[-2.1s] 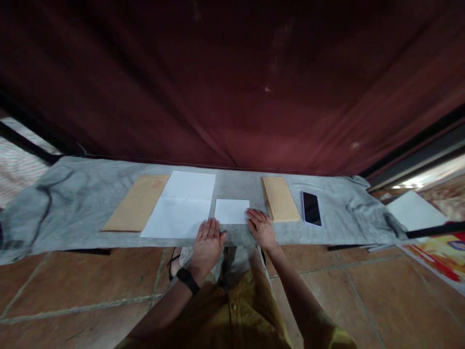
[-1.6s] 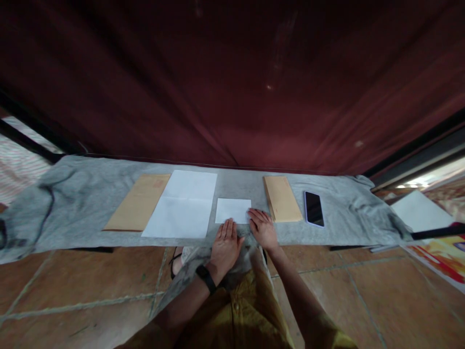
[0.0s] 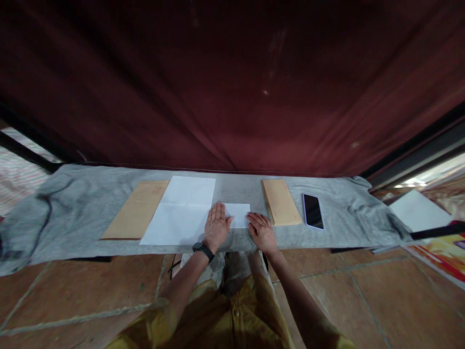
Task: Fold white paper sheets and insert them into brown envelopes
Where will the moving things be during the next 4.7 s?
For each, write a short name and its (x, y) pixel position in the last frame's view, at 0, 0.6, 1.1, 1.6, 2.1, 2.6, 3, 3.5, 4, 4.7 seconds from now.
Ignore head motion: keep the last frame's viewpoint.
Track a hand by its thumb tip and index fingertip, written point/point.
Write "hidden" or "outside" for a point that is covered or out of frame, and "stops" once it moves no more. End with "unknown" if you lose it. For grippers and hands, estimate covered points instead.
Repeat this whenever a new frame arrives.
left hand: (231, 218)/(224, 206) (232, 221)/(231, 207) (231, 220)/(228, 206) (238, 240)/(238, 226) (236, 224)/(229, 210) (236, 221)/(232, 208) (228, 222)/(224, 210) (234, 235)/(236, 223) (234, 234)/(235, 221) (233, 238)/(232, 223)
right hand: (251, 226)/(246, 218) (235, 218)/(233, 209) (243, 218)/(243, 207) (243, 218)/(243, 207) (244, 218)/(244, 207) (243, 218)/(244, 207) (244, 218)/(244, 207) (243, 221)/(240, 211) (241, 238)/(238, 226) (249, 231)/(247, 220)

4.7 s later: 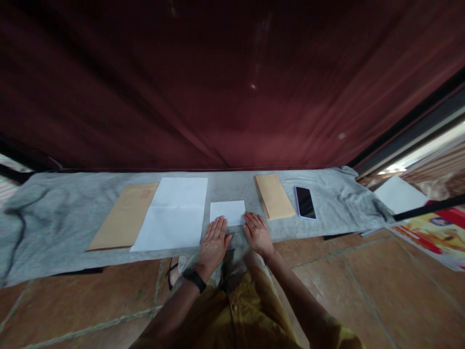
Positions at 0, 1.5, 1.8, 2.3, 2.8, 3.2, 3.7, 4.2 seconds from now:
small folded white paper: (227, 213) (227, 213) (228, 213) (227, 213) (224, 214) (231, 201) (235, 210) (236, 214)
left hand: (229, 236)/(227, 222) (235, 224)/(231, 210) (240, 229)/(235, 216) (239, 225)/(237, 216) (236, 216)/(236, 212) (214, 201)/(223, 197) (221, 216)/(220, 219) (218, 222)/(221, 218)
right hand: (245, 227)/(242, 217) (243, 215)/(243, 205) (247, 213)/(243, 205) (245, 214)/(245, 206) (248, 209)/(244, 207) (250, 210)/(246, 209) (251, 214)/(250, 212) (253, 216)/(253, 207)

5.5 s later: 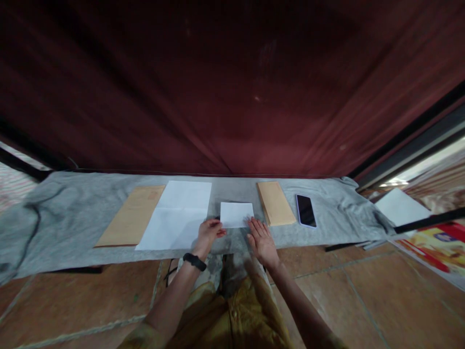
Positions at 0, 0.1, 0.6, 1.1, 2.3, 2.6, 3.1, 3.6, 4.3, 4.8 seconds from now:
left hand: (225, 224)/(222, 223) (224, 223)/(221, 222) (223, 223)/(222, 221) (222, 224)/(222, 222) (233, 223)/(231, 212) (230, 225)/(230, 212) (232, 225)/(229, 211) (234, 226)/(229, 212) (230, 247)/(230, 230) (231, 247)/(228, 229)
right hand: (249, 237)/(248, 222) (248, 236)/(246, 221) (237, 237)/(234, 224) (237, 235)/(235, 224) (240, 229)/(238, 220) (232, 217)/(230, 209) (240, 218)/(241, 207) (241, 220)/(244, 208) (230, 231)/(227, 219) (246, 240)/(243, 226)

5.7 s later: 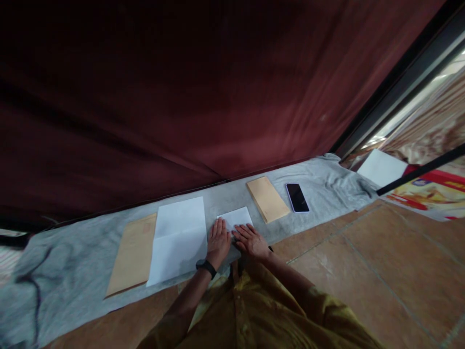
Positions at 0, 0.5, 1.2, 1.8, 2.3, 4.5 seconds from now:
brown envelope: (134, 253) (134, 253) (134, 253) (134, 253) (134, 253) (153, 248)
left hand: (228, 233)/(225, 221) (230, 235)/(230, 223) (235, 246)/(235, 231) (238, 248)/(236, 232) (239, 256)/(229, 239) (159, 257)/(160, 259)
right hand: (237, 245)/(232, 234) (238, 241)/(233, 231) (234, 228)/(229, 220) (239, 230)/(234, 220) (246, 233)/(236, 223) (237, 236)/(235, 223)

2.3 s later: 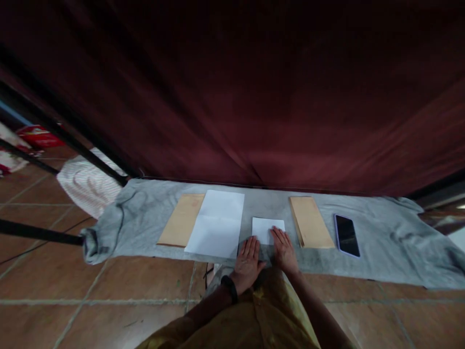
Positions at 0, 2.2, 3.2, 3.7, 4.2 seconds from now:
brown envelope: (182, 219) (198, 221) (208, 215) stops
left hand: (265, 264)/(259, 243) (203, 231)/(203, 232) (271, 260)/(268, 242) (260, 249)/(261, 238) (263, 237)/(261, 223)
right hand: (277, 246)/(271, 231) (268, 244)/(270, 230) (272, 242)/(270, 230) (283, 242)/(281, 230) (270, 234)/(269, 224)

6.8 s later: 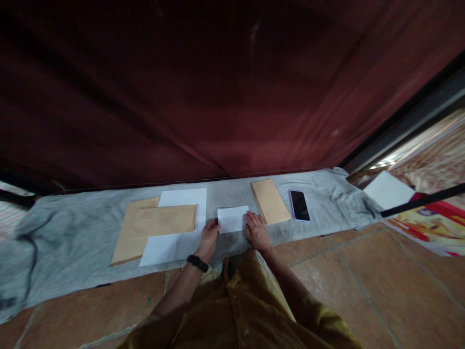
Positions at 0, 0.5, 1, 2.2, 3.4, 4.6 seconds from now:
left hand: (222, 224)/(220, 223) (224, 218)/(223, 219) (223, 224)/(222, 224) (219, 230)/(215, 219) (219, 232)/(215, 221) (236, 248)/(237, 237)
right hand: (247, 227)/(245, 216) (240, 224)/(233, 214) (240, 218)/(238, 219) unknown

